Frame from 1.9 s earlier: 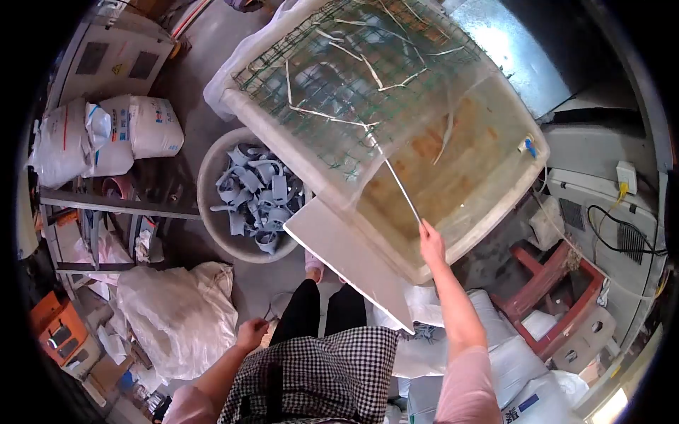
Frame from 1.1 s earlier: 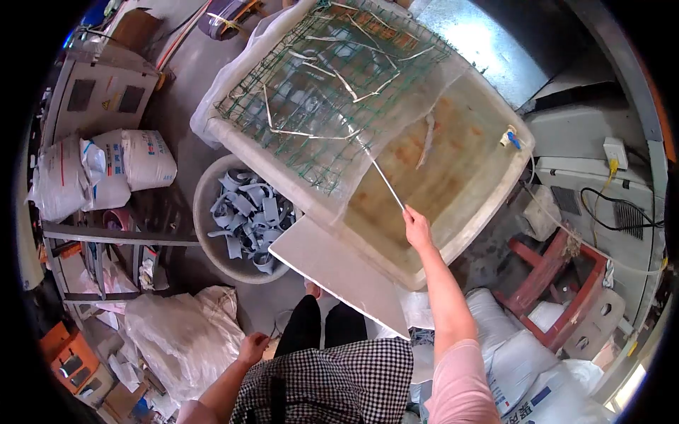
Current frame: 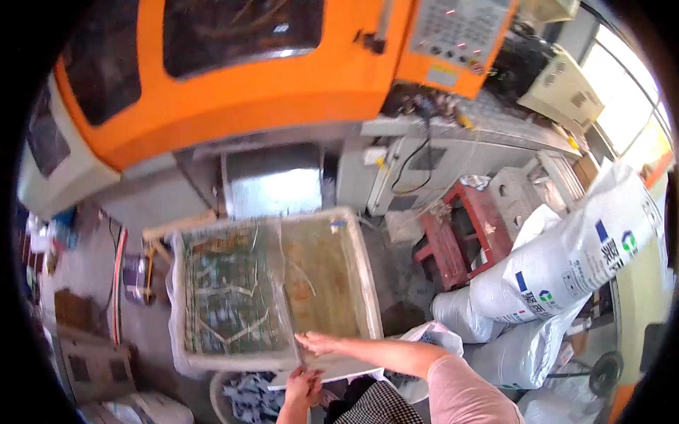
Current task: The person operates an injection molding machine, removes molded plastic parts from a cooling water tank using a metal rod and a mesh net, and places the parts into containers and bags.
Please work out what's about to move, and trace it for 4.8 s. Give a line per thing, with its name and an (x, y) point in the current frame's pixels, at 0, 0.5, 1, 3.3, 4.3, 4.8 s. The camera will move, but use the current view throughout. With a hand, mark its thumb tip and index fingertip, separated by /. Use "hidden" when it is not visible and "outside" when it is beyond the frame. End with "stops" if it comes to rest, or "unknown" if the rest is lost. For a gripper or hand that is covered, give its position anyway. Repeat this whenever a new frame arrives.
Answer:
long metal rod: (290, 323) (295, 322) (301, 320) (308, 300) (330, 390) (389, 381)

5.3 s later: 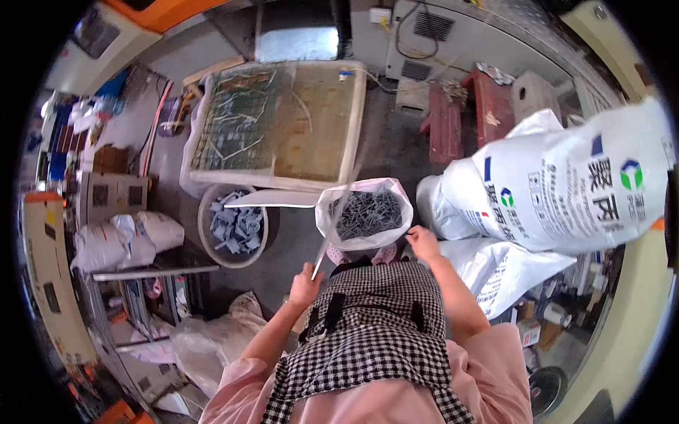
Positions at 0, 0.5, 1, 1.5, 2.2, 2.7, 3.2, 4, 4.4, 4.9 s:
long metal rod: (343, 201) (379, 176) (391, 170) (394, 166) (369, 139) (371, 147) (287, 149) (305, 153) (366, 156) (372, 164)
white foam board: (273, 198) (273, 198) (273, 198) (273, 198) (273, 198) (258, 189) (270, 184) stops
white woven bag of gray plastic scraps: (364, 214) (364, 214) (365, 217) (362, 226) (350, 216) (349, 213) (326, 212) (331, 211) (342, 213) (343, 214)
left hand: (321, 275)/(312, 271) (333, 266)/(330, 262) (321, 214)/(310, 206) (312, 234)/(310, 229) (306, 238)/(303, 230) (301, 198)/(291, 200) (316, 187)/(293, 190) (313, 233)/(298, 232) (308, 241)/(307, 241) (306, 242)/(307, 243)
right hand: (405, 237)/(411, 234) (372, 204)/(376, 206) (400, 213)/(409, 209) (404, 219)/(408, 217) (386, 189)/(391, 187) (381, 190)/(385, 186) (306, 185)/(312, 174) (322, 191)/(330, 183) (374, 198)/(383, 191) (387, 204)/(389, 201)

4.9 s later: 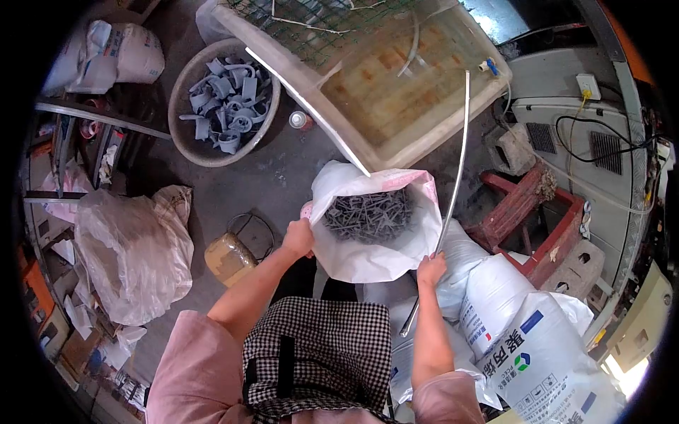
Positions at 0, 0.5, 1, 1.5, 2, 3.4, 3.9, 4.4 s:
long metal rod: (453, 201) (443, 213) (439, 214) (471, 237) (519, 235) hidden hidden hidden
white foam board: (308, 112) (308, 112) (311, 112) (298, 112) (325, 136) stops
left hand: (306, 229)/(306, 228) (333, 202)/(325, 181) (365, 166)/(369, 159) (365, 178)/(380, 156) unknown
right hand: (429, 257)/(434, 256) (413, 266)/(422, 267) (415, 263)/(424, 266) (454, 273)/(448, 282) (512, 265)/(500, 273) unknown

